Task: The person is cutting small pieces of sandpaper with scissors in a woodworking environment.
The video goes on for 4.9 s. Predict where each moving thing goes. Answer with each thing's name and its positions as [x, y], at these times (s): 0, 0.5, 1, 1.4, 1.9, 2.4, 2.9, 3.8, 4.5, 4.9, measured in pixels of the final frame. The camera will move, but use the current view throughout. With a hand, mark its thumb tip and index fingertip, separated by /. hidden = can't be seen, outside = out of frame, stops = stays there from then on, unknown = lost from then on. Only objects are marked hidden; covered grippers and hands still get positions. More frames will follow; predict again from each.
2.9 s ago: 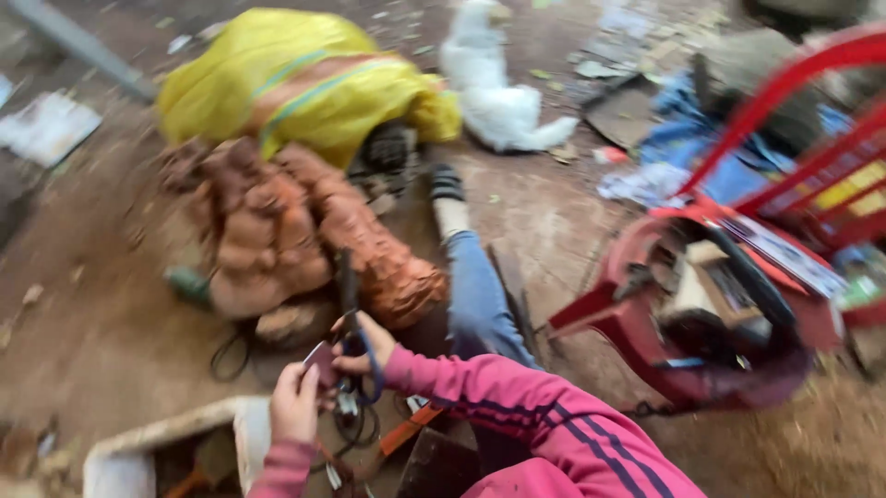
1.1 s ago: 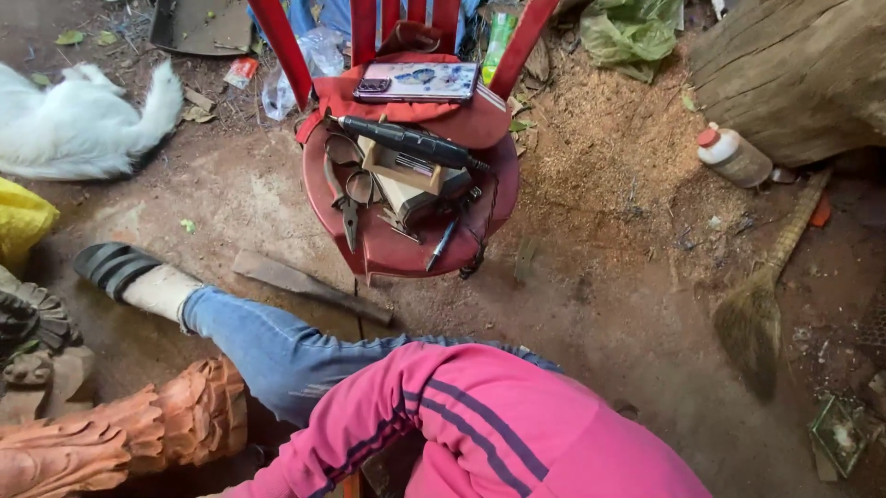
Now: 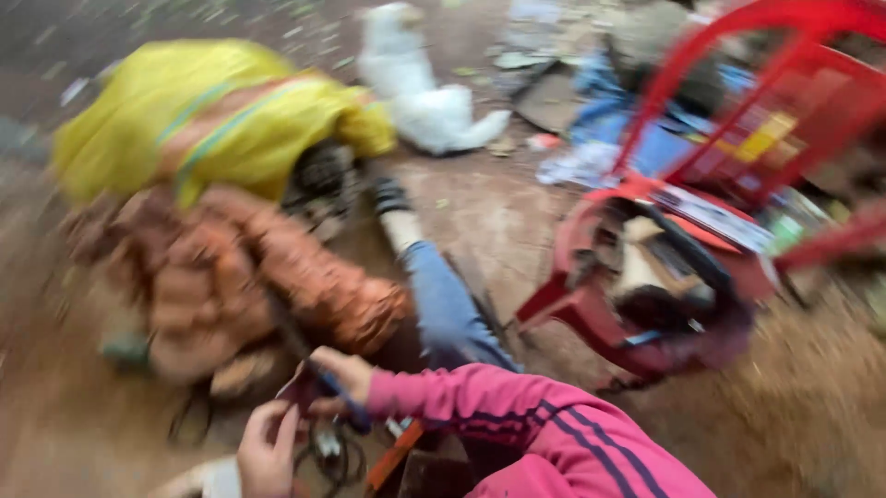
large blue-handled scissors: [313, 362] [298, 403] [309, 387] [306, 390] [312, 416] [309, 450] [311, 447] [309, 448] [315, 443] [310, 448]
folded maroon sandpaper piece: [295, 394] [284, 438] [284, 438] [285, 443] [250, 451] [233, 456] [239, 454] [239, 455] [237, 447] [247, 439]
left hand: [294, 417]/[291, 409] [280, 445]/[280, 445] [280, 449]/[279, 449] [279, 449]/[285, 448] [249, 452]/[253, 455] [232, 456]/[237, 460] [238, 458]/[242, 459] [241, 459]/[240, 461] [235, 454]/[241, 452] [262, 452]/[272, 450]
right hand: [320, 411]/[305, 375] [301, 456]/[282, 416] [303, 440]/[288, 402] [301, 447]/[289, 410] [302, 454]/[292, 420] [305, 482]/[291, 450] [304, 476]/[296, 453] [302, 477]/[301, 460] [309, 468]/[306, 450] [305, 480]/[294, 462]

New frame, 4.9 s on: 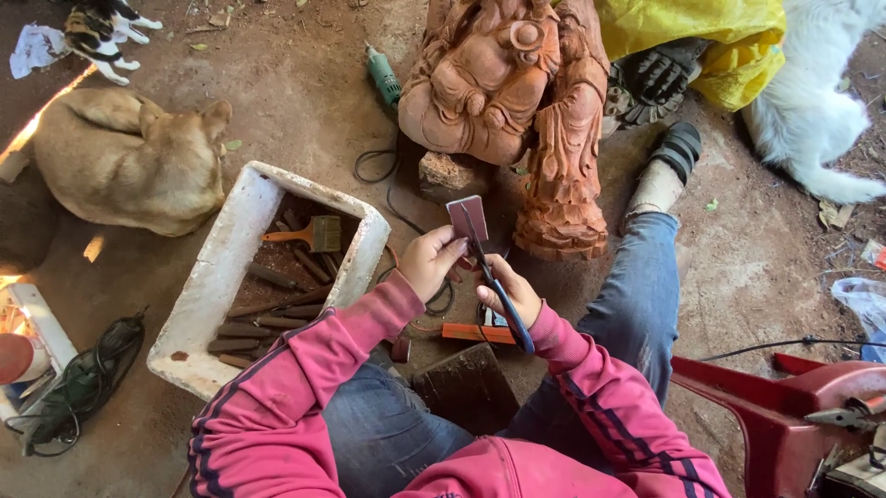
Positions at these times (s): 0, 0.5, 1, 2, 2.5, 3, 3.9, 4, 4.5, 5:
large blue-handled scissors: [490, 273] [490, 275] [490, 275] [535, 246] [544, 252] [526, 267] [542, 245] [544, 247] [546, 245] [484, 275]
folded maroon sandpaper piece: [468, 221] [474, 230] [475, 232] [494, 263] [499, 252] [492, 256] [494, 245] [488, 247] [491, 241] [450, 214]
left hand: [468, 240]/[472, 245] [473, 249]/[470, 258] [467, 246]/[467, 256] [483, 287]/[472, 289] [480, 259]/[477, 258] [475, 265]/[469, 268] [489, 250]/[487, 243] [485, 253]/[485, 246] [484, 240]/[484, 230] [440, 211]/[433, 204]
right hand: [472, 288]/[469, 267] [475, 292]/[466, 265] [475, 295]/[476, 275] [501, 265]/[511, 241] [500, 259]/[527, 241] [497, 265]/[509, 255] [492, 255]/[518, 235] [502, 254]/[528, 233] [506, 256]/[528, 234] [469, 294]/[471, 269]

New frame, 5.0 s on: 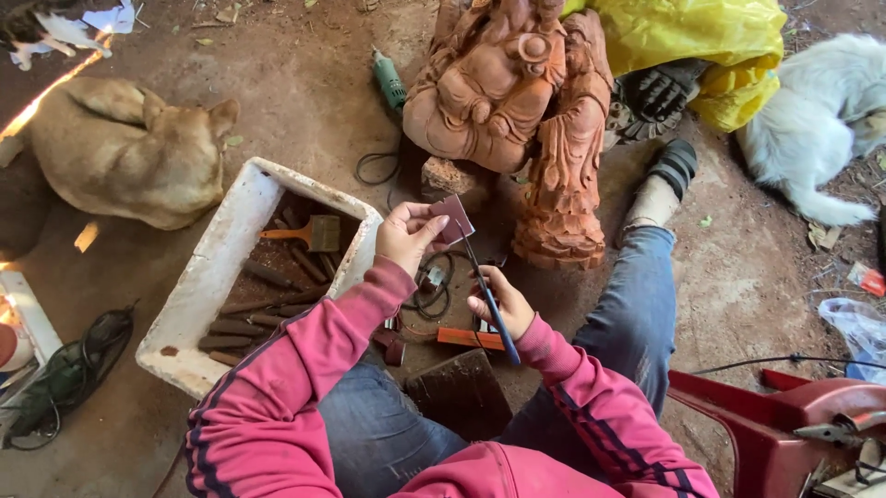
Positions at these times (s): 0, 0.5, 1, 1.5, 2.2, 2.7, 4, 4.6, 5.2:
large blue-handled scissors: [482, 282] [482, 282] [483, 281] [484, 281] [489, 285] [491, 285] [611, 241] [599, 245] [584, 250]
folded maroon sandpaper piece: [451, 220] [461, 232] [465, 233] [470, 244] [475, 255] [479, 262] hidden hidden hidden
sandpaper strip with blue printed backing: hidden hidden hidden hidden hidden hidden [512, 322] [512, 300] [512, 266]
left hand: [443, 217]/[435, 210] [454, 230]/[444, 226] [455, 229]/[449, 225] [461, 239]/[452, 240] [466, 252]/[457, 251] [472, 259]/[463, 258] [498, 318]/[496, 305] [503, 310]/[504, 312] [508, 260]/[510, 255]
right hand: [467, 300]/[470, 275] [469, 295]/[468, 277] [470, 296]/[472, 285] [472, 292]/[472, 285] [476, 296]/[477, 287] [469, 296]/[474, 276] [607, 254]/[582, 241] [596, 248]/[572, 247] [540, 256]/[574, 231]

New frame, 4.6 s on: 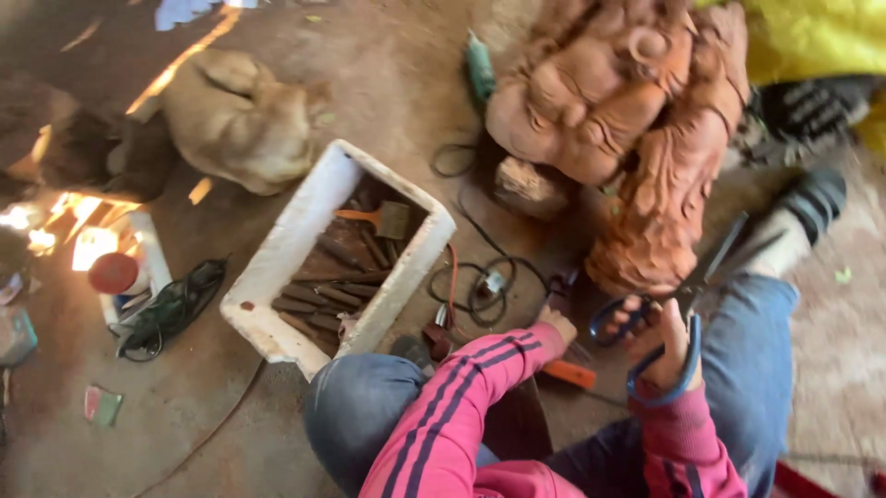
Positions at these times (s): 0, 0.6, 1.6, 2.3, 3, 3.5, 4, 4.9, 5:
large blue-handled scissors: [681, 297] [660, 304] [647, 290] [657, 304] [659, 321] stops
sandpaper strip with blue printed backing: [572, 328] [576, 298] [560, 325] [555, 307] [565, 323] stops
left hand: [562, 333]/[563, 336] [571, 292]/[576, 286] [567, 303]/[579, 297] [557, 304]/[563, 278] [564, 317]/[579, 291] [566, 319]/[582, 300] [566, 304]/[582, 299] [569, 314]/[589, 305] [570, 311]/[589, 301]
right hand: [677, 300]/[648, 293] [606, 301]/[651, 280] [598, 305]/[613, 275] [601, 305]/[643, 283] [617, 309]/[655, 298] [610, 308]/[644, 296] [615, 308]/[647, 300] [611, 311]/[633, 301] [613, 312]/[643, 297]

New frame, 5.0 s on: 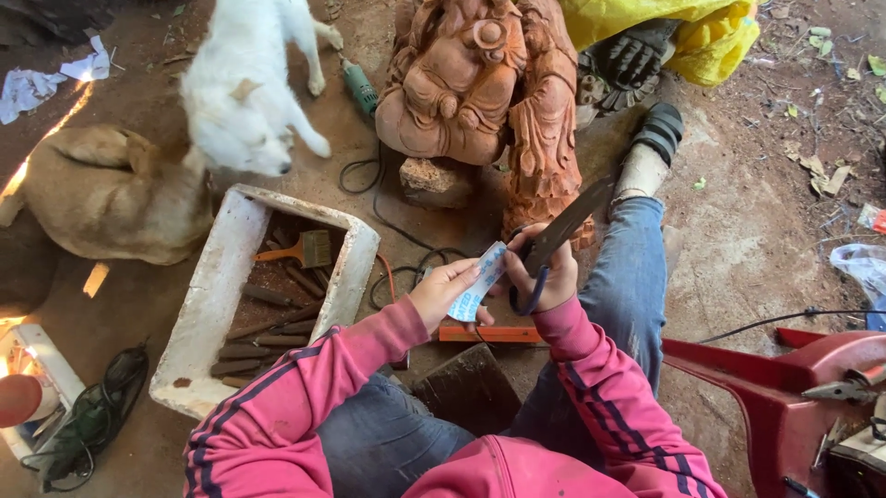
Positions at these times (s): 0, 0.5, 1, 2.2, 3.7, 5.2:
large blue-handled scissors: [541, 250] [547, 241] [551, 241] [541, 243] [513, 274] [535, 243]
sandpaper strip with blue printed backing: [478, 282] [478, 271] [479, 269] [472, 272] [464, 269] [471, 273]
left hand: [476, 267]/[492, 256] [475, 258]/[485, 253] [472, 255]/[482, 251] [468, 261]/[467, 256] [460, 274]/[471, 239] [480, 277]/[478, 257]
right hand: [508, 255]/[525, 234] [504, 256]/[526, 234] [503, 258]/[528, 235] [496, 260]/[515, 235] [472, 288]/[486, 268] [492, 269]/[511, 241]

